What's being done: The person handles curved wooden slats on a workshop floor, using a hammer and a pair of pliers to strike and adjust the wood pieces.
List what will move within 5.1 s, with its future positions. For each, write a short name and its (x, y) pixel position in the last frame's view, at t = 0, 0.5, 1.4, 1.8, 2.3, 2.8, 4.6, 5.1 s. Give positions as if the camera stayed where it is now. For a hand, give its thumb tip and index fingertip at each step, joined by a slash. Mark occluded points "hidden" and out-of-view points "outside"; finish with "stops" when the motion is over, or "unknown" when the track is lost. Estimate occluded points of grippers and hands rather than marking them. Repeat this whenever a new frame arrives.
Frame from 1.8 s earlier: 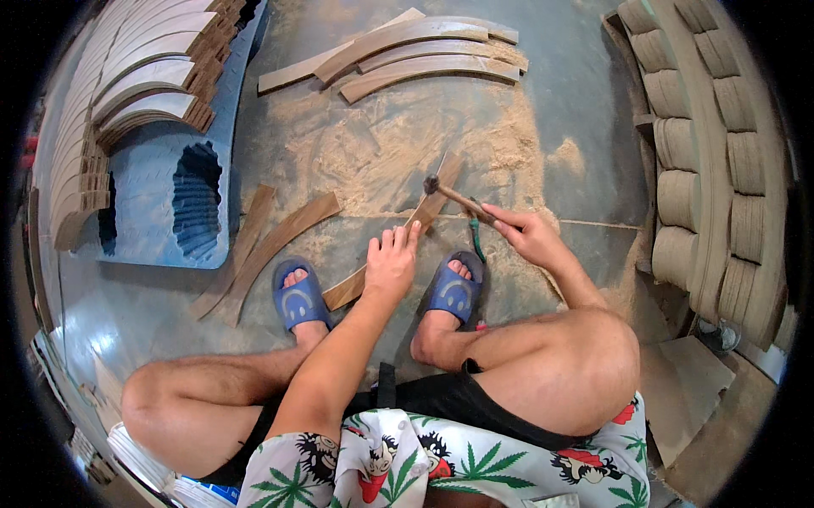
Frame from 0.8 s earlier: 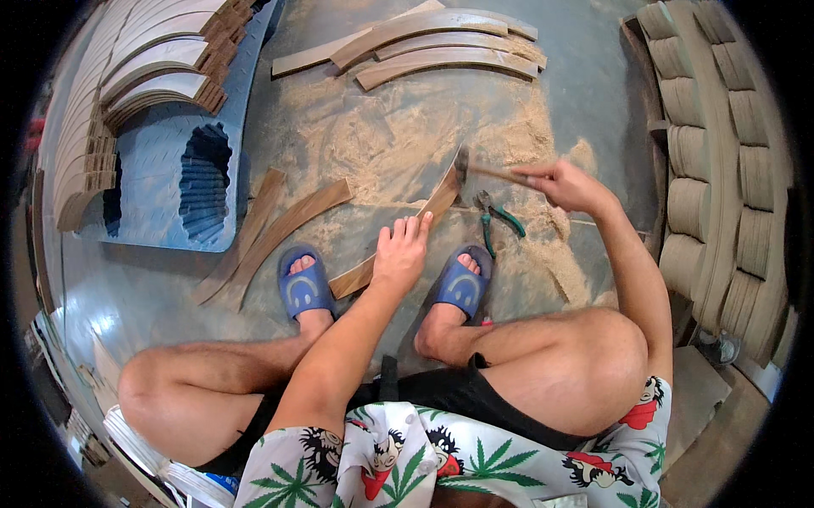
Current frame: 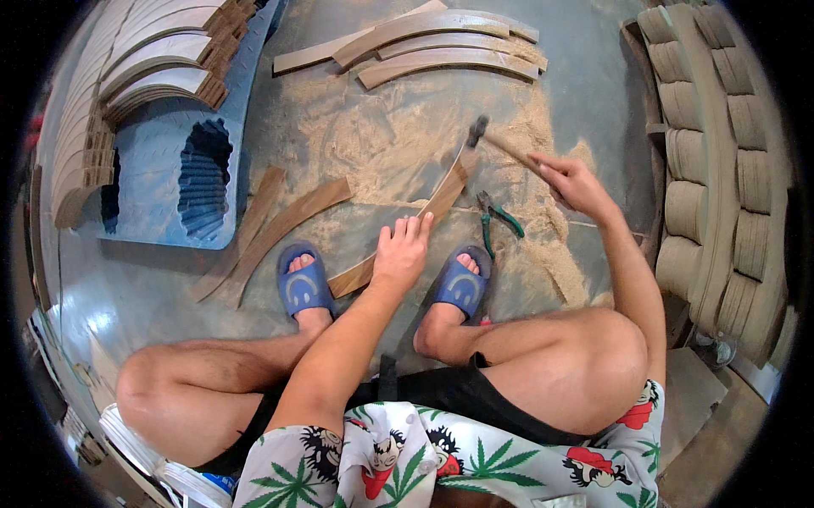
wooden-handled hammer: (518, 155) (501, 189) (528, 215) stops
green-handled pliers: (493, 216) (493, 216) (490, 214) (493, 195) (485, 176) (484, 164) (484, 186) (474, 186)
right hand: (537, 173)/(524, 162) (528, 192)/(517, 179) (486, 229)/(498, 216) (491, 195)/(494, 205) (478, 189)/(490, 182) (485, 178)/(488, 174) (474, 193)/(478, 192) (470, 192)/(485, 191)

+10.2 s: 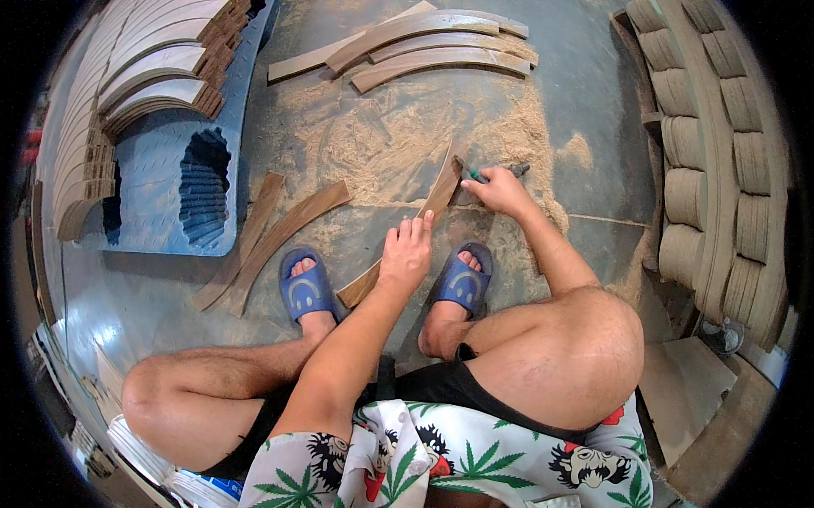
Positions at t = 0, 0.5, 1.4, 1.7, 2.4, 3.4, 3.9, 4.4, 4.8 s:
green-handled pliers: (473, 175) (469, 176) (495, 208) (500, 221) (472, 236) (461, 222) (459, 224) (454, 207) (492, 211)
curved wooden slat: (417, 227) (416, 227) (419, 226) (421, 229) (414, 234) (440, 212) (442, 212) (444, 211) (446, 202)
left hand: (420, 244)/(427, 211) (418, 244)/(425, 212) (418, 239)/(421, 209) (374, 227)/(380, 212) (395, 270)/(378, 250) (430, 249)/(423, 220) (430, 250)/(425, 220) (425, 251)/(425, 221) (437, 235)/(430, 208)
right hand: (465, 185)/(484, 189) (460, 184)/(480, 186) (486, 212)/(501, 216) (492, 233)/(504, 229) (467, 246)/(477, 235) (458, 237)/(468, 233) (456, 236)/(465, 235) (450, 214)/(465, 215) (489, 225)/(500, 214)

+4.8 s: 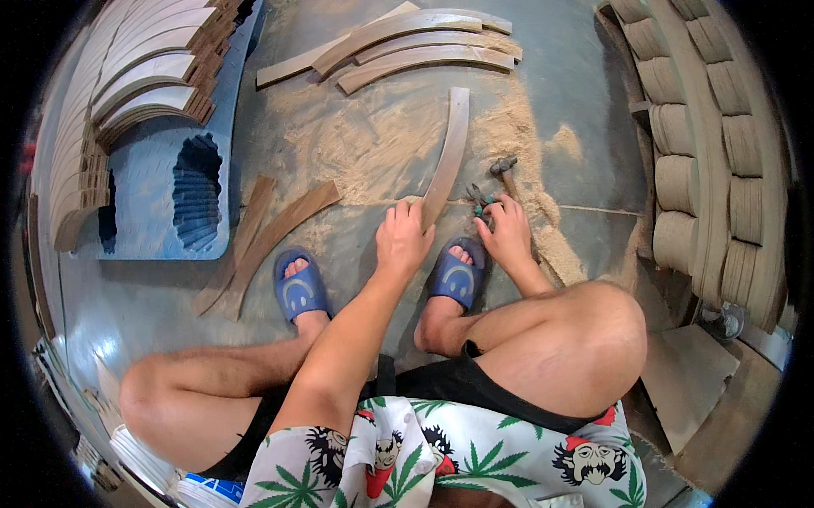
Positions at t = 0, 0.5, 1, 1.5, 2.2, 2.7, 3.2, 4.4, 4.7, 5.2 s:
green-handled pliers: (482, 204) (501, 218) stops
curved wooden slat: (436, 197) (433, 183) (420, 173) (461, 158) (440, 178) (473, 134) (486, 132) (484, 144) (483, 144) (470, 154)
red and black utility knife: hidden hidden (474, 330) (517, 279) (465, 206) (503, 189) (504, 185) (503, 191) (502, 192) (491, 226)
left hand: (429, 230)/(421, 203) (422, 237)/(418, 206) (404, 236)/(397, 197) (461, 225)/(447, 190) (437, 223)/(434, 219) (458, 192)/(453, 183) (467, 196)/(460, 185) (463, 201)/(454, 186) (462, 203)/(455, 188) (448, 209)/(441, 194)
right hand: (481, 219)/(491, 208) (527, 295)/(537, 288) (493, 329)/(505, 325) (501, 286)/(511, 275) (460, 210)/(460, 211) (492, 189)/(498, 193) (493, 179)/(492, 191) (486, 183)/(485, 191) (485, 183)/(483, 191) (466, 191)/(465, 209)

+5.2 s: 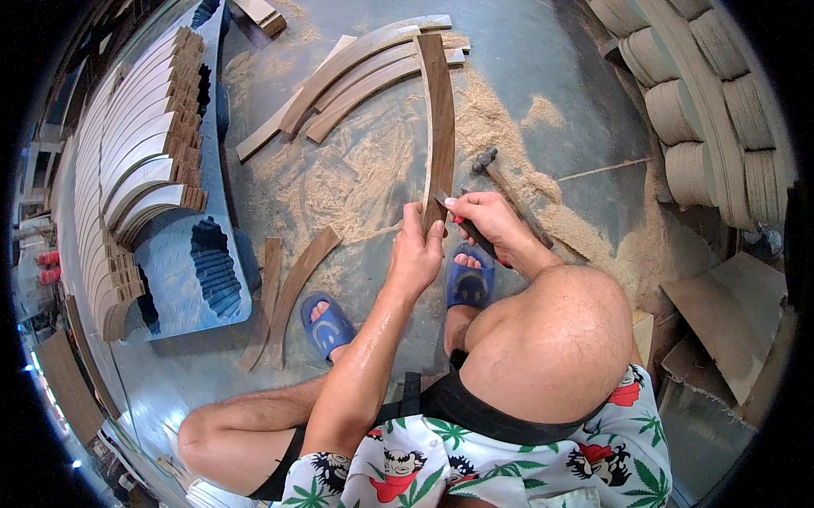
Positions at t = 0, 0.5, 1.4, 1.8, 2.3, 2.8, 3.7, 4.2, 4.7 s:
green-handled pliers: (485, 221) (485, 221) (485, 221) (465, 211) (462, 206) (436, 206) (422, 198) (424, 199) (432, 202)
curved wooden slat: (441, 163) (443, 172) (403, 191) (381, 201) (398, 204) (398, 187) stops
red and black utility knife: (472, 230) (472, 240) (516, 285) stops
left hand: (437, 223)/(427, 210) (433, 233)/(422, 221) (419, 222)/(410, 219) (423, 217)/(408, 221) (441, 204)/(428, 214) (402, 211)/(394, 186) (398, 221)/(403, 186) stops
right hand: (446, 201)/(452, 218) (448, 209)/(451, 226) (504, 225)/(517, 203) (485, 226)/(492, 200) (482, 207)/(492, 223) (458, 217)/(469, 211) (450, 213)/(463, 209) stops

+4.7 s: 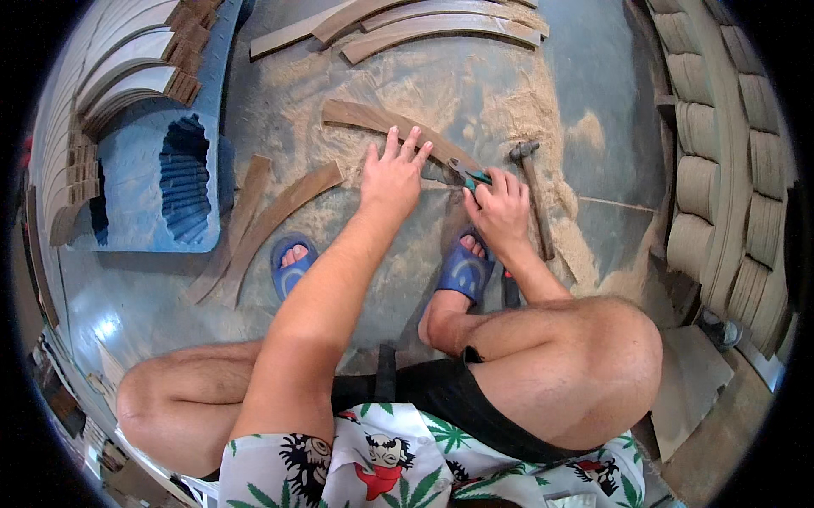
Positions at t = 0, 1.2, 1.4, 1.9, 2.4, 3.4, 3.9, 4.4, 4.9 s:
wooden-handled hammer: (537, 198) (537, 198) (537, 198) (537, 198) (533, 177) (491, 173) (486, 185) (492, 181) (498, 179)
green-handled pliers: (469, 177) (444, 181) (475, 190) (394, 250) stops
right hand: (468, 192)/(483, 195) (446, 198)/(463, 202) (469, 209)/(485, 209) (443, 229)/(447, 210) (529, 190)/(536, 172) (503, 186)/(502, 175) (506, 194)/(503, 183) stops

